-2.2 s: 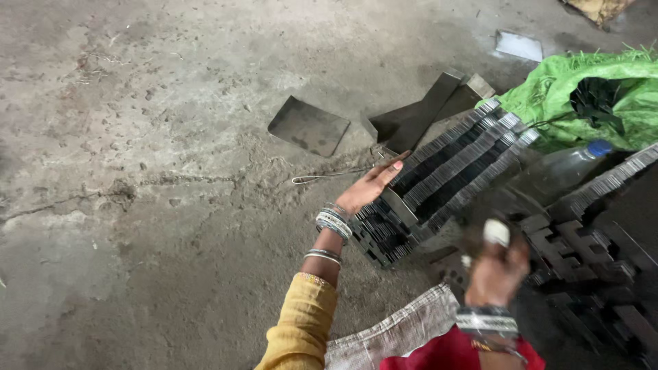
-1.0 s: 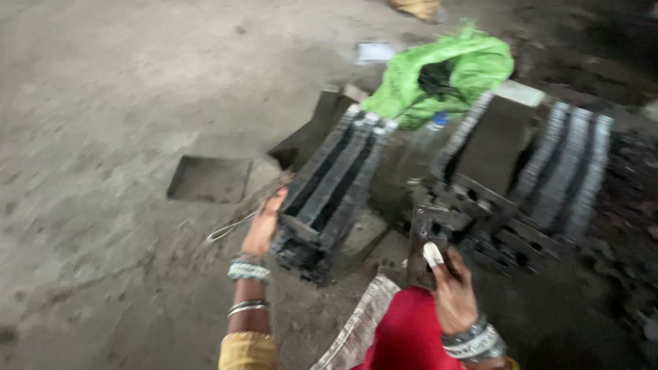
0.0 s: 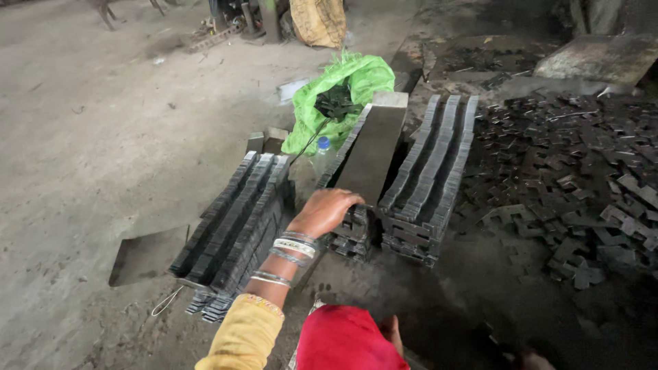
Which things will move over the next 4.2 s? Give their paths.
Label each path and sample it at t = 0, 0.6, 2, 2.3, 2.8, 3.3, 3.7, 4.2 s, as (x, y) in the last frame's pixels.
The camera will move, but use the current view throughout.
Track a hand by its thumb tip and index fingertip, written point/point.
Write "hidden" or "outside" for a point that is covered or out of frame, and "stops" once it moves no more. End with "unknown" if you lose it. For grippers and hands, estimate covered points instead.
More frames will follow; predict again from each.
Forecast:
bent wire fork tool: hidden hidden hidden hidden (623, 300) (522, 241) (590, 319) outside
left hand: (346, 205)/(361, 201) (335, 202)/(351, 199) (490, 316)/(488, 309) (483, 319)/(482, 311) (482, 324)/(481, 315) (481, 323)/(476, 314) (473, 324)/(472, 314) (480, 325)/(479, 311)
right hand: (508, 350)/(511, 336) (492, 346)/(493, 333) outside outside (640, 343)/(654, 329) (545, 283)/(534, 261) outside/(616, 346) outside

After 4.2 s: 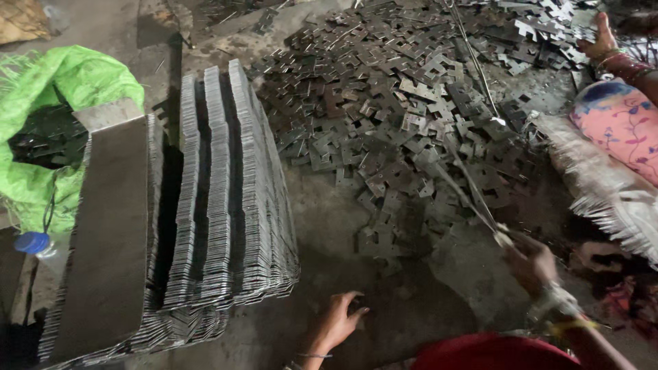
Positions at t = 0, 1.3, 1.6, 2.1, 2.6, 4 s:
bent wire fork tool: (483, 211) (494, 230) (439, 264) (441, 318) (429, 271) (486, 286)
left hand: (367, 309)/(361, 294) (366, 310)/(361, 296) (368, 311)/(363, 298) (359, 303)/(352, 291) (360, 302)/(353, 289) (361, 283)/(370, 281)
right hand: (509, 247)/(509, 234) (485, 230)/(492, 231) (433, 266)/(435, 256) (445, 315)/(459, 296) (436, 282)/(439, 267) (429, 281)/(429, 266)

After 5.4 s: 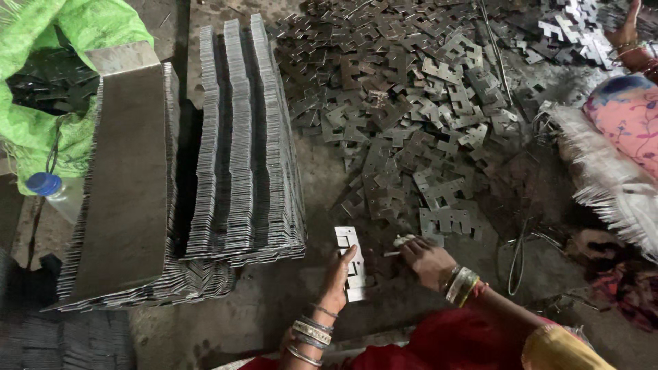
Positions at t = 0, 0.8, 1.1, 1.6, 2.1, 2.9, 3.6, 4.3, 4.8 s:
small stack of notched metal plates: (351, 264) (366, 266) (359, 278) (361, 274) (366, 270) (360, 265) (356, 267) (358, 261) (353, 260)
left hand: (355, 247)/(357, 244) (367, 254)/(367, 249) (367, 252)/(371, 263) (365, 256)/(361, 247) (371, 257)/(371, 252) (354, 250)/(357, 242) (333, 239)/(365, 249) (338, 239)/(354, 235) (333, 239)/(358, 240)
right hand: (414, 259)/(400, 241) (447, 249)/(452, 228) (455, 216)/(450, 192) (470, 213)/(467, 200) (438, 209)/(442, 194) (392, 204)/(397, 201) (423, 262)/(430, 236) (381, 262)/(376, 247) (410, 246)/(407, 237)

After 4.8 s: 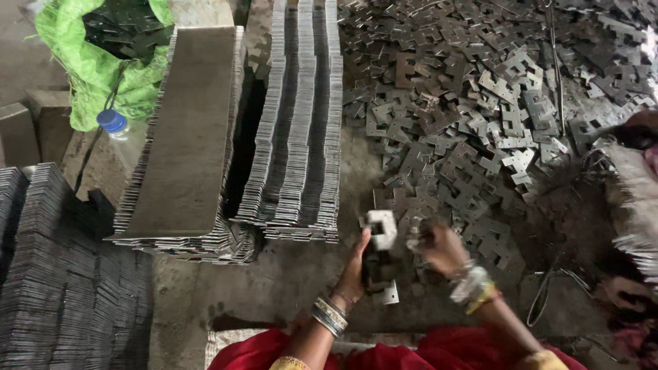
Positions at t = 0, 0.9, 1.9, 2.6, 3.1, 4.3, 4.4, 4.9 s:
left hand: (365, 232)/(388, 238) (373, 241)/(382, 239) (365, 232)/(391, 235) (357, 229)/(390, 236) (381, 243)/(392, 243) (380, 250)/(395, 247) (378, 249)/(393, 243) (365, 241)/(384, 238)
right hand: (430, 255)/(428, 245) (409, 229)/(407, 215) (439, 255)/(452, 234) (469, 253)/(470, 243) (469, 243)/(473, 229) (420, 229)/(407, 211) (423, 227)/(412, 211) (431, 225)/(430, 207)

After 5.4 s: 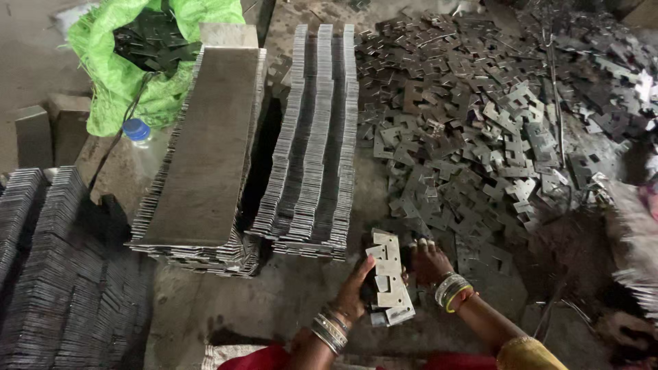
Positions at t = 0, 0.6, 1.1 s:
right hand: (414, 267)/(413, 246) (418, 236)/(415, 222) (428, 235)/(424, 225)

